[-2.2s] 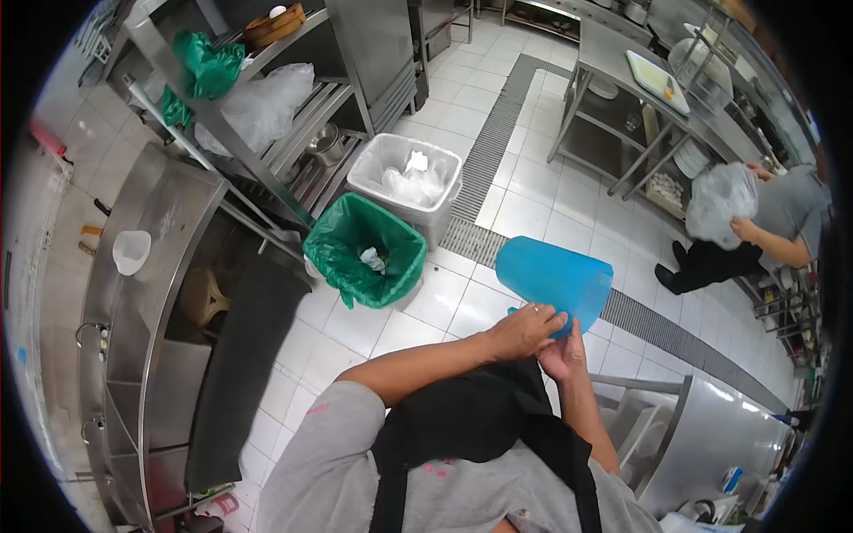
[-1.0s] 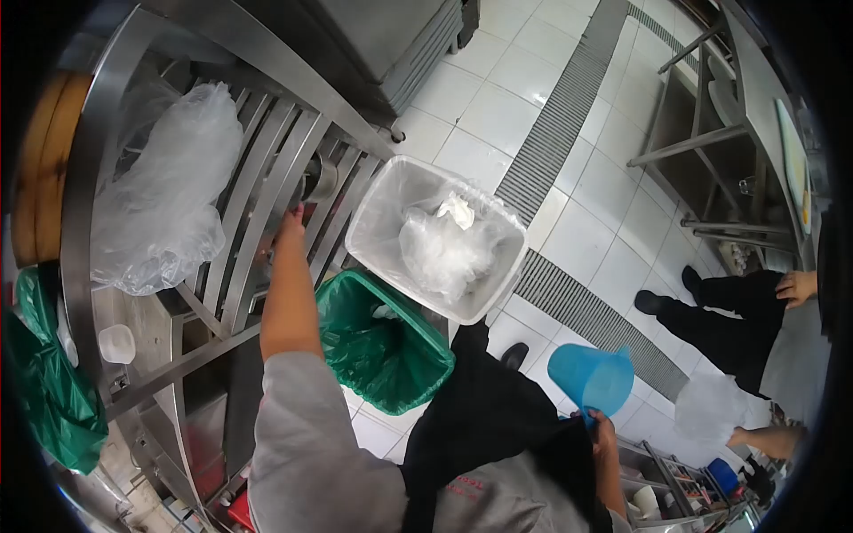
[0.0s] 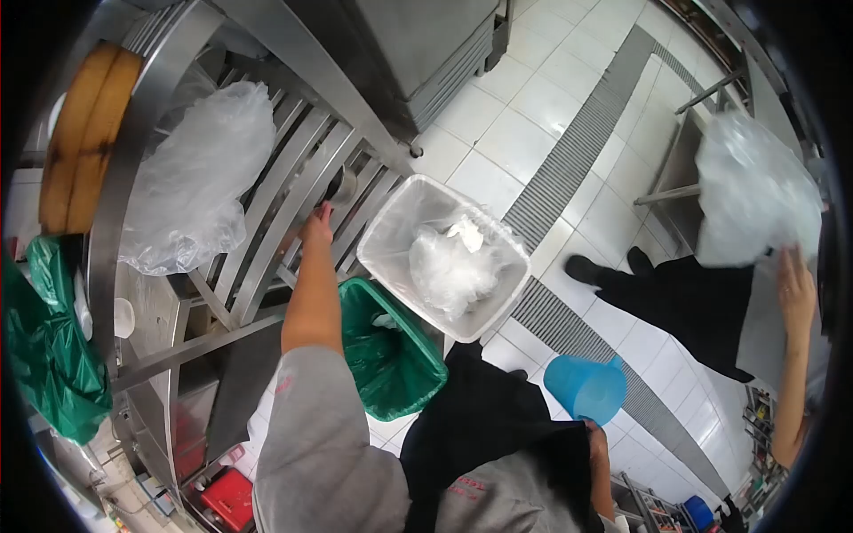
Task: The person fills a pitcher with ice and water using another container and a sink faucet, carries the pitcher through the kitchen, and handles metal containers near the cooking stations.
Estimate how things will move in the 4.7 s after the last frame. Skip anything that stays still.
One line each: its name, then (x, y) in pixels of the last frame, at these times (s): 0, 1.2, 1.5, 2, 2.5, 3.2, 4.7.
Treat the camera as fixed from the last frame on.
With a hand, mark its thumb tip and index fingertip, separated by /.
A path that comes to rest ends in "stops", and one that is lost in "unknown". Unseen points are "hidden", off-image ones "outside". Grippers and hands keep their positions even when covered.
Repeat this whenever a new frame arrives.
blue plastic pitcher: (585, 388) (635, 469) (613, 475) (634, 483) (652, 489) hidden (712, 503)
left hand: (308, 200)/(311, 198) (657, 425)/(655, 421) (692, 403)/(690, 398) (719, 427)/(716, 425) (717, 384)/(716, 382) (744, 426)/(743, 423) (750, 453)/(750, 451)
right hand: (585, 421)/(585, 415) (642, 491)/(645, 489) (626, 488)/(624, 490) (604, 490)/(591, 494) (668, 495)/(661, 500) (673, 487)/(667, 491) (716, 508)/(712, 511)

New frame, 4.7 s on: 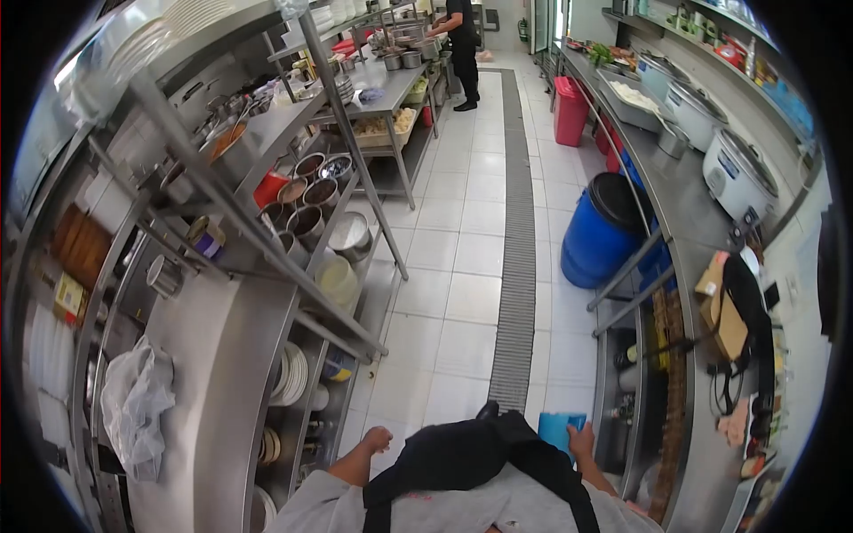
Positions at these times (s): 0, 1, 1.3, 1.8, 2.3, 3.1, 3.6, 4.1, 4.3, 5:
blue plastic pitcher: (561, 432) (537, 204) (498, 109) (423, 39) (378, 43) (362, 51) stops
left hand: (393, 440)/(389, 438) (453, 172)/(452, 176) (471, 107)/(470, 110) (435, 33)/(431, 36) (393, 33)/(390, 36) (370, 41)/(367, 45) (415, 7)/(407, 8) (468, 18)/(465, 19) (481, 30)/(481, 31) (504, 45)/(502, 47)
right hand: (571, 427)/(583, 424) (541, 202)/(547, 203) (499, 108)/(502, 106) (437, 39)/(432, 33) (448, 56)/(442, 56) (507, 97)/(506, 99) (514, 87)/(514, 87) (503, 60)/(506, 63) (532, 85)/(532, 86) (536, 59)/(537, 61)

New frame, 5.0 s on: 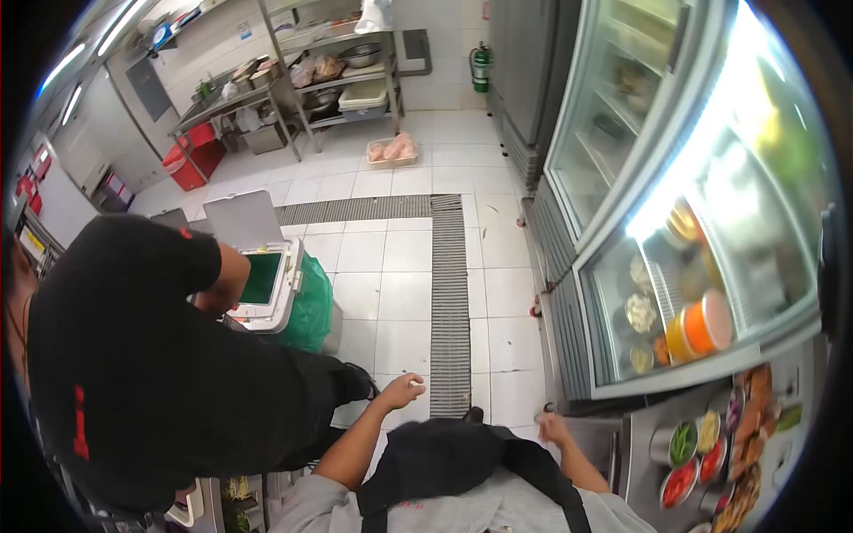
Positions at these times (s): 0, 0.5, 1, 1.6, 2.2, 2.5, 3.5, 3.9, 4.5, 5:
left hand: (425, 390)/(421, 383) (398, 303)/(397, 306) (368, 247)/(367, 254) (328, 225)/(329, 234) (287, 199)/(288, 204) (268, 181)/(269, 184) (211, 183)/(211, 187) (193, 176)/(195, 178) (176, 183)/(177, 186) (171, 173)/(171, 176)
right hand: (538, 419)/(540, 433) (526, 319)/(529, 320) (498, 206)/(497, 207) (403, 145)/(403, 144) (355, 136)/(357, 137) (307, 122)/(306, 123) (261, 147)/(260, 149) (218, 136)/(220, 137) (191, 109)/(193, 109) (202, 119)/(204, 119)

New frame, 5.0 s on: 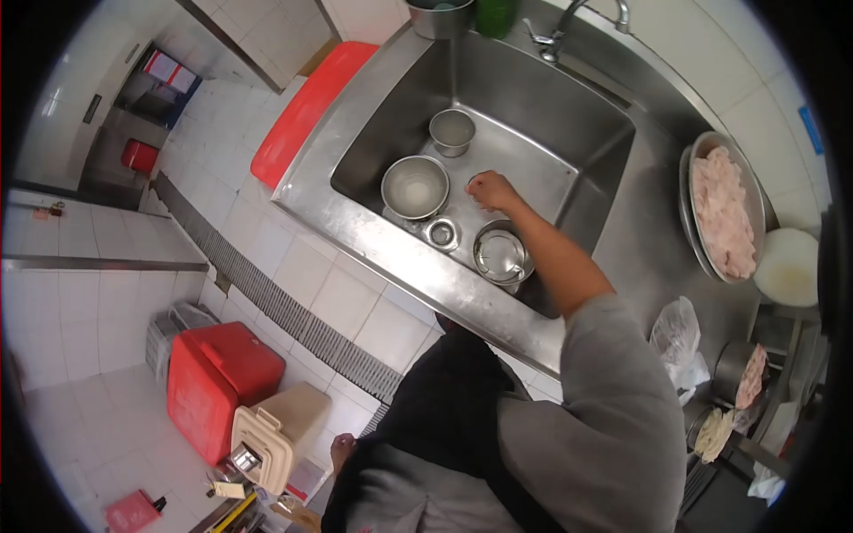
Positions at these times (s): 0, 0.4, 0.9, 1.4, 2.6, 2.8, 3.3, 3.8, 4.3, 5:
round steel bowl: (414, 187) (417, 182) (489, 146) (418, 174) hidden hidden hidden hidden hidden hidden
left hand: (351, 438)/(350, 438) (352, 440)/(353, 443) (350, 431)/(357, 432) (360, 441)/(362, 441) (413, 527)/(417, 524) (410, 531)/(412, 528) outside outside outside outside
right hand: (468, 190)/(475, 196) (444, 178)/(450, 176) (520, 158)/(522, 161) (461, 164)/(461, 162) (289, 479)/(298, 470) (274, 502)/(281, 494) (290, 522)/(290, 515) (299, 506)/(298, 501) (275, 523)/(275, 521) outside

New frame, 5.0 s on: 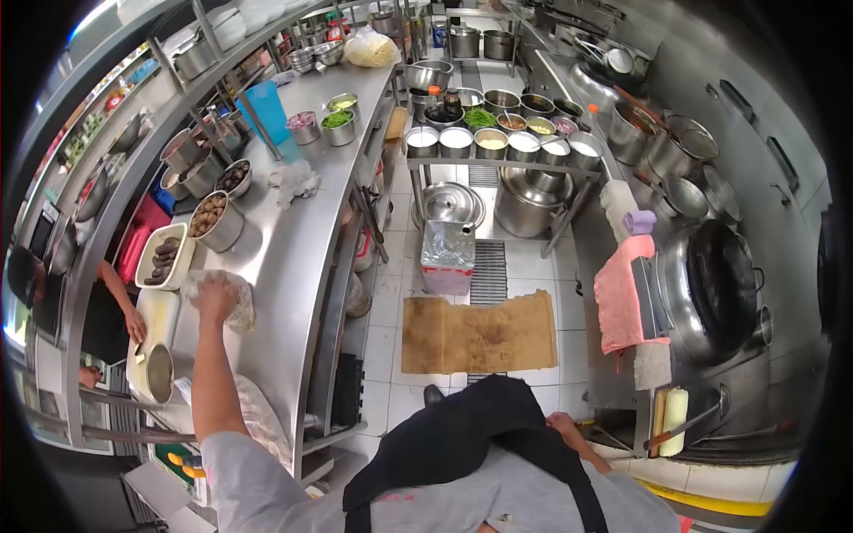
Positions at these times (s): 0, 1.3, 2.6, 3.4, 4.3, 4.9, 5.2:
left hand: (232, 285)/(221, 273) (311, 283)/(295, 276) stops
right hand: (544, 417)/(547, 423) (564, 367)/(565, 372) (568, 349)/(571, 353) (564, 356)/(564, 359) (564, 346)/(564, 348) (562, 338)/(565, 343) (565, 346)/(569, 349)

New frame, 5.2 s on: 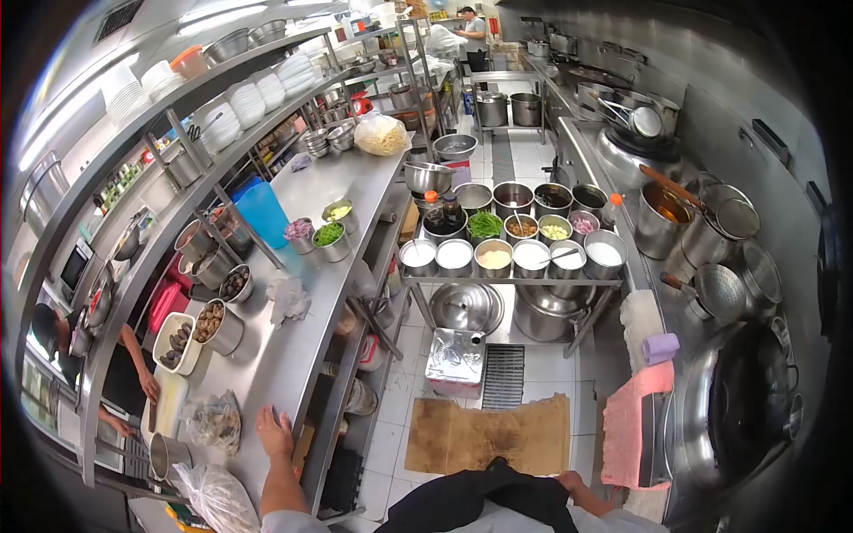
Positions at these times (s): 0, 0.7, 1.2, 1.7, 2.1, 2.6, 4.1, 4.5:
left hand: (283, 417)/(270, 408) (291, 420)/(283, 409) outside outside outside outside unknown
right hand: (553, 483)/(556, 487) (552, 481)/(553, 483) (526, 522)/(530, 526) (511, 524)/(520, 523) (479, 522)/(482, 522) (492, 532)/(496, 529) outside outside

